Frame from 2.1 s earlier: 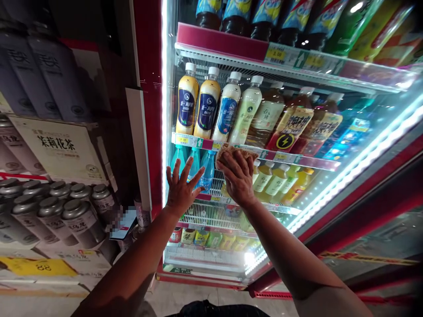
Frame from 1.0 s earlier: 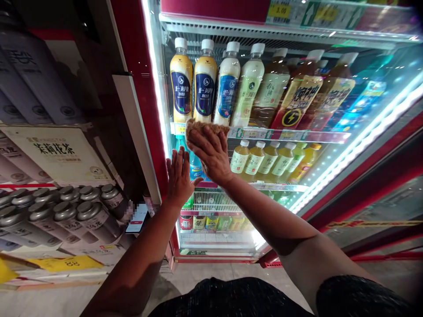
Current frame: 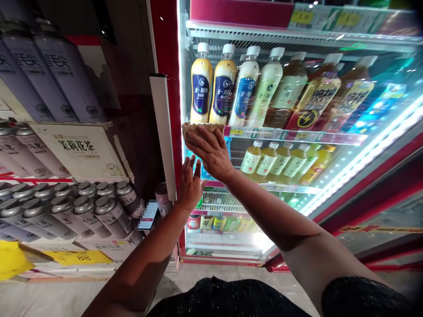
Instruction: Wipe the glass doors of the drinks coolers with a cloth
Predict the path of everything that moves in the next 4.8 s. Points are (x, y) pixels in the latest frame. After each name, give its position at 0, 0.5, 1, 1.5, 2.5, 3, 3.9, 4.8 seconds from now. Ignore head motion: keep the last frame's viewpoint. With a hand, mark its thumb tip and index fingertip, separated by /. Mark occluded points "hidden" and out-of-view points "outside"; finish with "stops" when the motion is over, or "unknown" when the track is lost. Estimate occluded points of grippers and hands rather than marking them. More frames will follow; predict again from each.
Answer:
tan cleaning cloth: (203, 135) (202, 138) (207, 148) (218, 153) (253, 148) (268, 151) (304, 155) (332, 165)
left hand: (207, 179)/(201, 159) (202, 181)/(189, 166) (203, 184)/(191, 168) (210, 182)/(201, 165) (220, 178)/(209, 161) (222, 179)/(217, 162) (236, 184)/(237, 166) (249, 184)/(253, 168)
right hand: (196, 154)/(184, 143) (194, 159)/(182, 149) (198, 165)/(188, 153) (209, 170)/(198, 160) (239, 166)/(231, 155) (256, 168)/(249, 158) (288, 167)/(284, 158) (321, 176)/(319, 167)

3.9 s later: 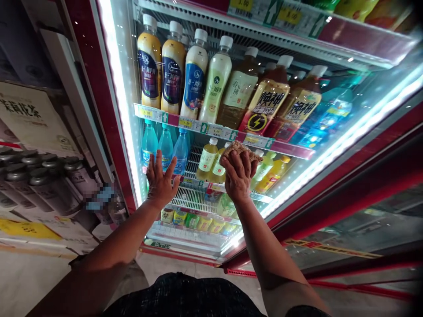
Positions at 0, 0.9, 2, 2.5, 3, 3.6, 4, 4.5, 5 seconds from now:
tan cleaning cloth: (241, 157) (270, 172) (294, 187) (278, 192) (269, 191) (258, 179) (251, 172) (238, 167) (219, 172)
left hand: (178, 177)/(177, 158) (192, 179)/(188, 161) (204, 192)/(210, 178) unknown
right hand: (227, 168)/(221, 157) (260, 182)/(256, 173) (278, 195)/(282, 187) (266, 200)/(266, 191) (258, 199)/(254, 189) (246, 191)/(240, 182) (241, 185)/(234, 176) (227, 180)/(219, 171) (211, 181)/(203, 172)

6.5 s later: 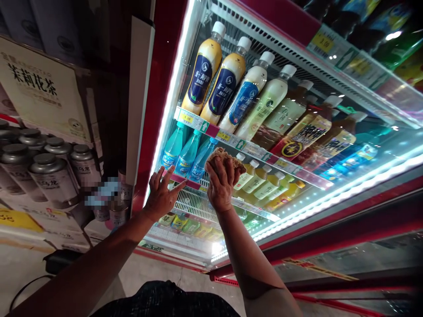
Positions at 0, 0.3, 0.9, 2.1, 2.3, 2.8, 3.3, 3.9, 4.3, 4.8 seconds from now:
tan cleaning cloth: (225, 165) (212, 166) (198, 164) (171, 169) (169, 169) (170, 175) (174, 180) (185, 182) (196, 186) (212, 191)
left hand: (173, 191)/(189, 181) (169, 190)/(185, 180) (164, 191)/(180, 181) (154, 200)/(164, 185) (151, 201)/(161, 186) (150, 205)/(159, 189) (156, 205)/(159, 187) (163, 205)/(165, 185) (169, 206)/(176, 187) (174, 204)/(178, 185)
right hand: (210, 177)/(205, 165) (201, 179)/(193, 168) (189, 176)/(180, 165) (162, 182)/(152, 170) (160, 183)/(151, 171) (159, 188)/(150, 176) (166, 191)/(158, 182) (179, 195)/(170, 186) (190, 198)/(182, 189) (203, 202)/(196, 192)

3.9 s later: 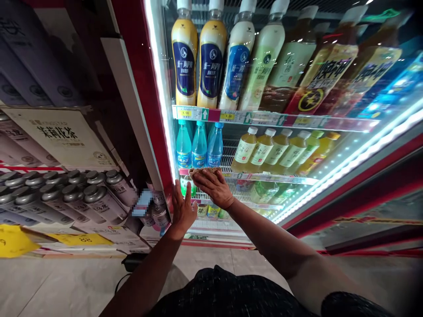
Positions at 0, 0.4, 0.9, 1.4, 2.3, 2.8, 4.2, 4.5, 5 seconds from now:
tan cleaning cloth: (206, 174) (217, 175) (234, 175) (243, 175) (262, 180) (271, 180) (306, 182) (319, 180) (333, 184)
left hand: (193, 201)/(189, 182) (199, 200)/(199, 181) (203, 197)/(200, 180) (205, 197)/(205, 178) (209, 198)/(204, 179) (215, 198)/(213, 178) (228, 198)/(221, 179) stops
right hand: (204, 188)/(193, 182) (215, 188)/(205, 182) (228, 188)/(219, 180) (238, 189)/(228, 183) (258, 191)/(249, 184) (268, 191)/(257, 186) (298, 192)/(288, 187) (307, 191)/(302, 184) (313, 191)/(332, 183)

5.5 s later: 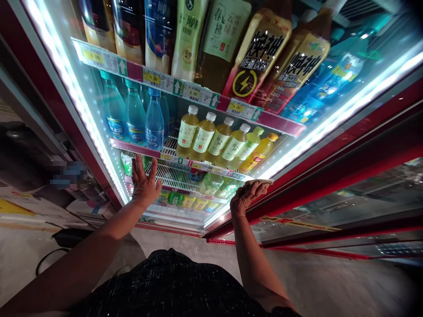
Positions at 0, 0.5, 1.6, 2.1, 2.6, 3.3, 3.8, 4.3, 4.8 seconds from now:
tan cleaning cloth: (256, 186) (236, 182) (203, 176) (180, 166) (166, 157) (137, 150) (121, 146) (114, 146) (110, 149)
left hand: (161, 180)/(155, 158) (162, 182)/(164, 164) (155, 183)/(165, 168) (150, 182)/(161, 169) (135, 177)/(136, 157) (114, 173)/(120, 157) (109, 175)/(116, 159) (104, 175)/(108, 161) (101, 176)/(104, 161)
right hand: (243, 188)/(258, 182) (225, 187)/(229, 178) (196, 184)/(187, 174) (174, 179)/(162, 169) (160, 172)/(148, 161) (131, 167)/(117, 157) (113, 161)/(99, 149) (104, 160)/(90, 148) (102, 164)/(88, 151)

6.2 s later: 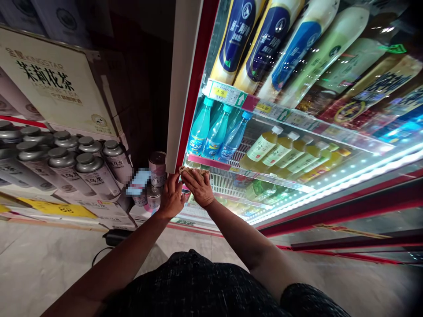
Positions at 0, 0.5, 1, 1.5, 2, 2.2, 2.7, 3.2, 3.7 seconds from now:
tan cleaning cloth: (195, 174) (196, 175) (206, 175) (212, 181) (221, 182) (229, 183) (237, 187) (247, 188) (263, 192)
left hand: (182, 192)/(184, 178) (183, 195)/(185, 182) (186, 194)/(186, 178) (189, 195)/(192, 179) (191, 195)/(196, 179) (194, 195)/(196, 179) (199, 196)/(195, 179) (203, 197)/(199, 179) (204, 197)/(203, 180)
right hand: (190, 185)/(180, 177) (192, 187)/(183, 178) (200, 188)/(191, 178) (208, 191)/(199, 183) (219, 192)/(208, 184) (224, 193)/(216, 185) (233, 196)/(224, 189) (243, 197)/(235, 191) (259, 201)/(250, 193)

